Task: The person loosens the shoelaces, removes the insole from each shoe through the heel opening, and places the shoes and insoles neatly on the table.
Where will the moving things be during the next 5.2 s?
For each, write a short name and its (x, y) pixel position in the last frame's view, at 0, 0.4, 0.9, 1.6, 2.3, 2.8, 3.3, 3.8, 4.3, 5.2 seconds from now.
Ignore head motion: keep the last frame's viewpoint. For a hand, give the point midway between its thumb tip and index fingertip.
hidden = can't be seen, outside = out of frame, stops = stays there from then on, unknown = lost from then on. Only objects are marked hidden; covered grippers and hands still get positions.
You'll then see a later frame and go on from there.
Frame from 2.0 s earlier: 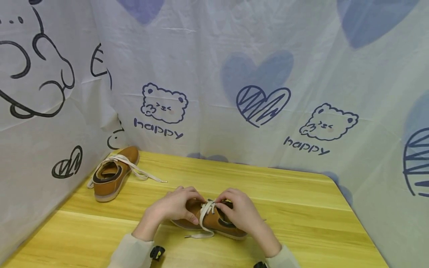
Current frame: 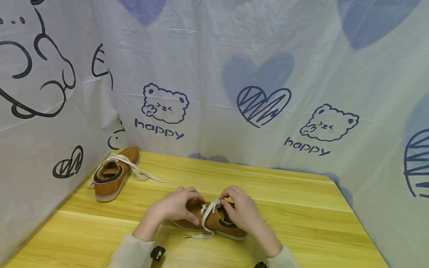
right hand: (219, 197) (225, 194) (219, 193) (221, 198) (228, 193) (219, 200) (224, 199) (234, 198) (229, 195) (225, 199)

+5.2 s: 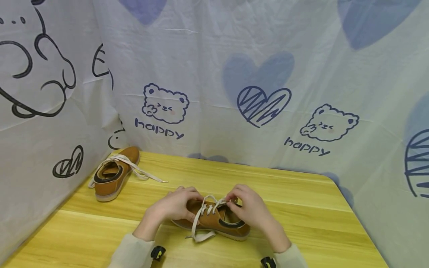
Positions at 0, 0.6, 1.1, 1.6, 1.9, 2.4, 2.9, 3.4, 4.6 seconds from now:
right hand: (225, 199) (235, 197) (225, 196) (221, 202) (224, 200) (235, 198) (231, 195) (220, 202) (235, 198)

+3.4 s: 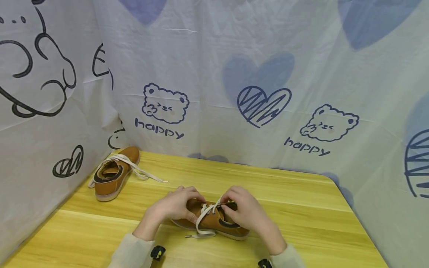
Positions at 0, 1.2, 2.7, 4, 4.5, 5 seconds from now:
right hand: (220, 202) (235, 198) (224, 200) (222, 200) (220, 202) (230, 195)

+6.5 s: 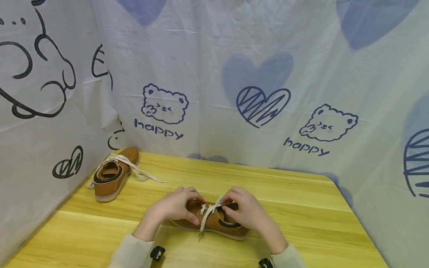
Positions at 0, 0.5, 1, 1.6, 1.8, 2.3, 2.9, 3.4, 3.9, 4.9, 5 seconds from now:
right hand: (221, 202) (223, 202) (231, 198) (225, 198) (221, 201) (221, 202) (228, 201) (220, 201) (220, 201) (245, 188) (249, 188)

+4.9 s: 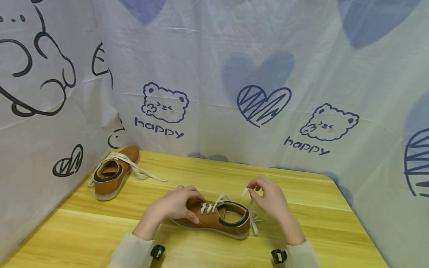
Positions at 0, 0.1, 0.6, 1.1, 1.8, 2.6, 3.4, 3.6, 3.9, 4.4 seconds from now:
brown leather shoe: (213, 219) (213, 219) (213, 219) (213, 219) (229, 210) (221, 209) (224, 208) stops
white shoelace: (217, 203) (217, 203) (226, 188) stops
left hand: (202, 208) (202, 208) (203, 208) (203, 208) (214, 190) (216, 194) (210, 193) (207, 193) (206, 192) (212, 192)
right hand: (245, 187) (250, 187) (250, 186) (230, 199) (239, 203) (226, 201) (236, 197) (242, 196) (245, 195) (236, 195)

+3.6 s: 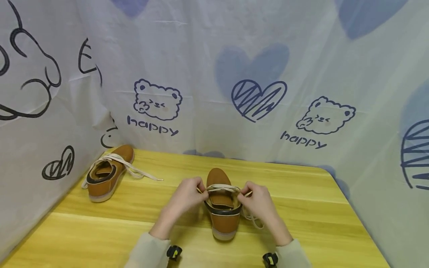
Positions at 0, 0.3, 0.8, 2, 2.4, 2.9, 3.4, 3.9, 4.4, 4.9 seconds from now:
brown leather shoe: (223, 204) (223, 201) (222, 204) (222, 204) (222, 205) (218, 207) (215, 207) stops
left hand: (203, 191) (202, 190) (208, 191) (211, 182) (206, 186) (198, 201) stops
right hand: (238, 193) (241, 192) (233, 193) (227, 213) (230, 211) (237, 202) (242, 193) (242, 189) (231, 188) (228, 195)

